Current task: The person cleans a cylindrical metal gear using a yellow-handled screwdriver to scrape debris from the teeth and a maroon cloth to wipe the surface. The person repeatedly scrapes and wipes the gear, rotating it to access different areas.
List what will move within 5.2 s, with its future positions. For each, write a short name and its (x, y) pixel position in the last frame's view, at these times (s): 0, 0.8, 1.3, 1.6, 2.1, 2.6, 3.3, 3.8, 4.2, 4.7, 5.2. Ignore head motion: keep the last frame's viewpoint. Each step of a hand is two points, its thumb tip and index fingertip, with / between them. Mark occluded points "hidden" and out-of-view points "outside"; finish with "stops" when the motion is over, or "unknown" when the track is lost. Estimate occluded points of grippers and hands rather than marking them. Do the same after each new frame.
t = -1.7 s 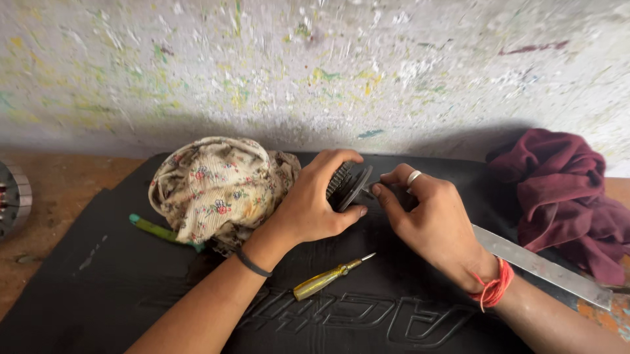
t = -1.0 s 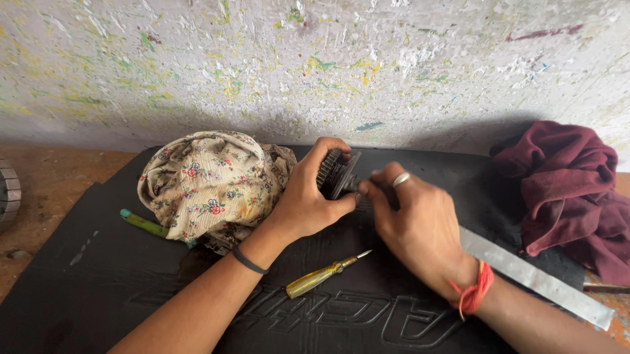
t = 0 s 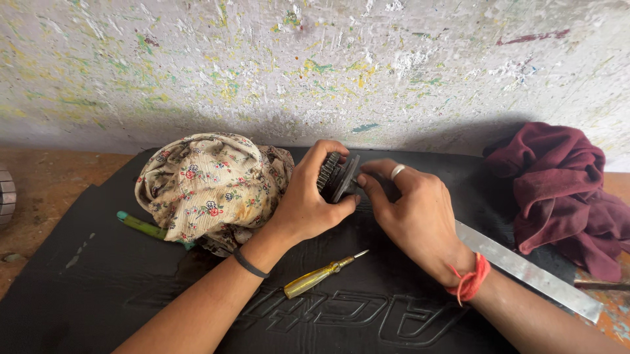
long flat metal blade: (482, 246) (484, 239) (483, 238) (477, 238) (478, 232) (478, 232) (474, 232) (474, 230) (477, 217) (471, 217) (479, 217)
left hand: (354, 197)/(344, 153) (353, 194)/(342, 152) (356, 196)/(344, 153) (355, 191)/(341, 150) (323, 160)/(341, 138) (331, 153)/(335, 155) (333, 158)/(334, 160) (329, 157)/(332, 158) (330, 158)/(333, 159) (333, 158)/(336, 159) (324, 155)/(334, 153)
right hand: (366, 180)/(369, 170) (364, 182)/(359, 171) (369, 182)/(364, 169) (362, 186)/(358, 175) (365, 186)/(362, 169) (371, 181)/(362, 169) (369, 190)/(358, 182) (363, 181)/(354, 166) (352, 203)/(354, 163) (351, 202)/(351, 165) (375, 183)/(375, 162)

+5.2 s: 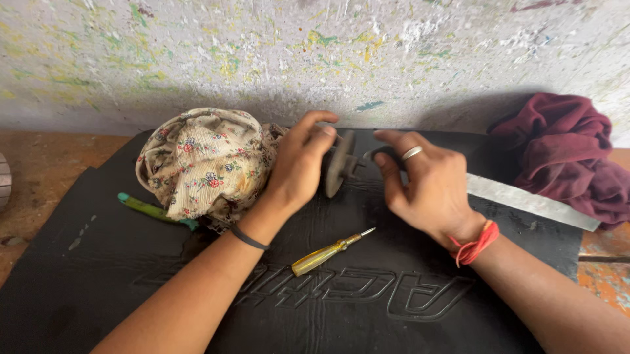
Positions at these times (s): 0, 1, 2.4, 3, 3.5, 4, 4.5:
cylindrical metal gear with disc: (338, 163) (316, 162) (331, 173) (330, 171) (330, 170) (338, 178) (316, 170)
long flat metal blade: (484, 189) (488, 213) (494, 222) (502, 234) (499, 229) (503, 237) (498, 232)
left hand: (326, 131)/(336, 129) (300, 127)/(320, 131) (317, 146)/(338, 136) (317, 143)/(337, 132) (318, 145)/(338, 134) (325, 152)/(344, 140) (304, 123)/(311, 135)
right hand: (379, 158)/(378, 136) (376, 172)/(372, 155) (357, 199)/(347, 175) (354, 192)/(350, 171) (356, 191)/(350, 170) (357, 187)/(353, 170) (385, 168)/(393, 171)

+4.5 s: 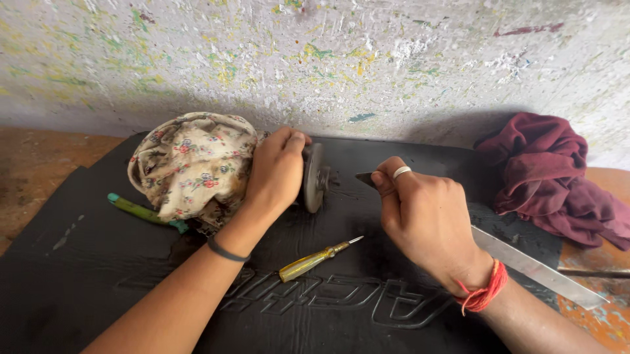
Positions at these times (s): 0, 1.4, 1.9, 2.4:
cylindrical metal gear with disc: (311, 177) (327, 187) stops
long flat metal blade: (485, 242) (474, 245) stops
left hand: (301, 131)/(307, 144) (322, 151)/(332, 164) (322, 151)/(330, 161) (319, 139)/(332, 152)
right hand: (378, 177)/(386, 181) (348, 186)/(350, 182) (350, 189)/(353, 186) (349, 196)/(347, 188)

